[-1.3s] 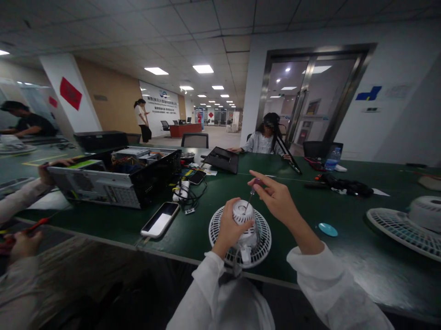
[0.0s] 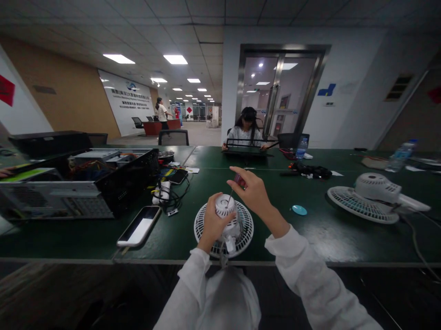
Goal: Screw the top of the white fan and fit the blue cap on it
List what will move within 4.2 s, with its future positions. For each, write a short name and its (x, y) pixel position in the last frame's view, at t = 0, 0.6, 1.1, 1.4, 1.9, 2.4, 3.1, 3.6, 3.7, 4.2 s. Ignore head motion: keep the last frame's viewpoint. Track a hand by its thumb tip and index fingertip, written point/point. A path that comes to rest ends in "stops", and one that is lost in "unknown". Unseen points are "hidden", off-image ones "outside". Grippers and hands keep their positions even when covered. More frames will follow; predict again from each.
small purple-handled screwdriver: (234, 187) (236, 188) (232, 191) (232, 191) (236, 188) (246, 190) (259, 214) stops
round blue cap: (299, 210) (299, 210) (299, 210) (299, 210) (299, 210) (299, 210) (299, 210) (300, 212) (300, 207) (222, 199)
right hand: (232, 181)/(228, 167) (232, 182)/(229, 171) (233, 181)/(227, 164) (234, 183)/(223, 169) (233, 182)/(236, 177) (248, 178)/(253, 178) (281, 209)/(274, 201) (308, 211)/(301, 212) (305, 205)/(300, 206) (230, 194)/(228, 194)

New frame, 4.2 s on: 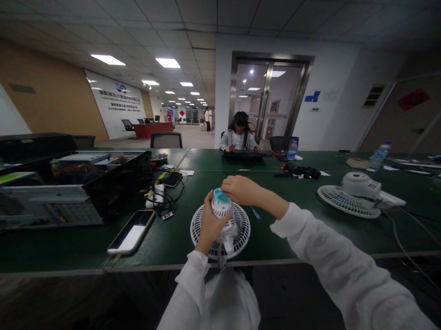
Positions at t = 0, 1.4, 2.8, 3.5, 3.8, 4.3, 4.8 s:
round blue cap: (221, 196) (219, 204) stops
right hand: (227, 194)/(224, 194) (220, 198)/(218, 196) (222, 202)/(222, 197) (219, 194)/(220, 194) (226, 203)/(218, 198) (217, 198)/(221, 197) (226, 202)/(217, 197)

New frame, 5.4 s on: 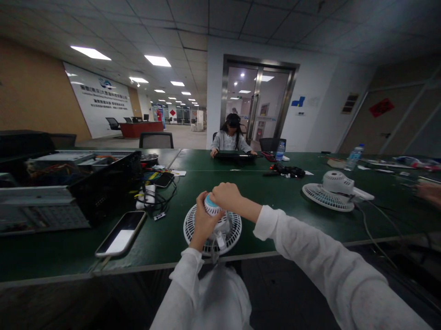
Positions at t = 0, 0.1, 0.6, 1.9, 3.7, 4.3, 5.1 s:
left hand: (223, 210)/(207, 193) (223, 210)/(207, 193) (223, 210)/(207, 194) (222, 211)/(207, 194) (216, 227)/(211, 207) (223, 210)/(210, 194) (223, 211)/(210, 195)
right hand: (210, 193)/(215, 194) (210, 193)/(215, 194) (217, 200)/(211, 197) (212, 196)/(218, 199) (222, 196)/(211, 192) (213, 199)/(211, 195) (210, 195)/(217, 196)

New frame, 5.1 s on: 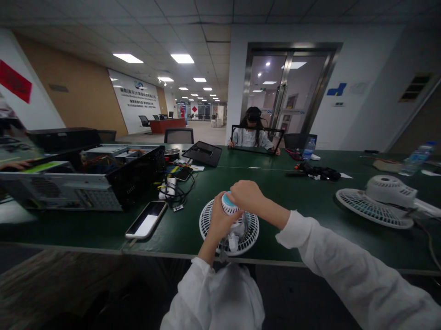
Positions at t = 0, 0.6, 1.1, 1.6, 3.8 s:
right hand: (227, 193)/(234, 195) (234, 196)/(230, 196) (228, 199)/(235, 198) (234, 196)/(230, 195) (226, 205)/(233, 194)

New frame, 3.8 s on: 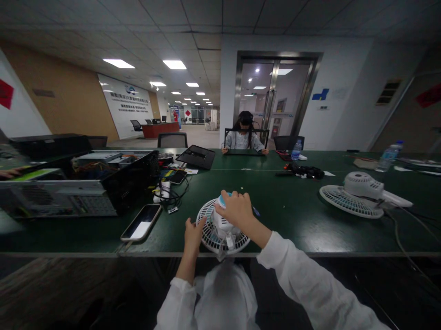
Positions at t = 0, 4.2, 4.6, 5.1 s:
round blue cap: (225, 199) (318, 203) (308, 201) (306, 208)
right hand: (217, 204)/(224, 193) (314, 203)/(313, 200) (306, 204)/(305, 201) (298, 203)/(301, 201)

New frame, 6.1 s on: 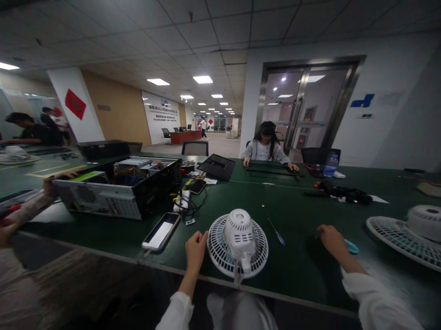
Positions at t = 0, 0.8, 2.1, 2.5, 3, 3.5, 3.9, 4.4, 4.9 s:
small purple-handled screwdriver: (278, 234) hidden hidden hidden (277, 229) (276, 208) (262, 209) (248, 206) (249, 205)
left hand: (207, 231)/(200, 244) (208, 234)/(205, 229) (208, 234)/(205, 229) (209, 232)/(206, 226) (248, 232)/(235, 213) stops
right hand: (323, 234)/(317, 233) (247, 220)/(242, 221) (249, 228)/(239, 223) (275, 231)/(271, 223) (281, 232)/(277, 231) (278, 203)/(279, 197) (261, 205)/(262, 194) (246, 204)/(244, 188) (249, 199)/(246, 191)

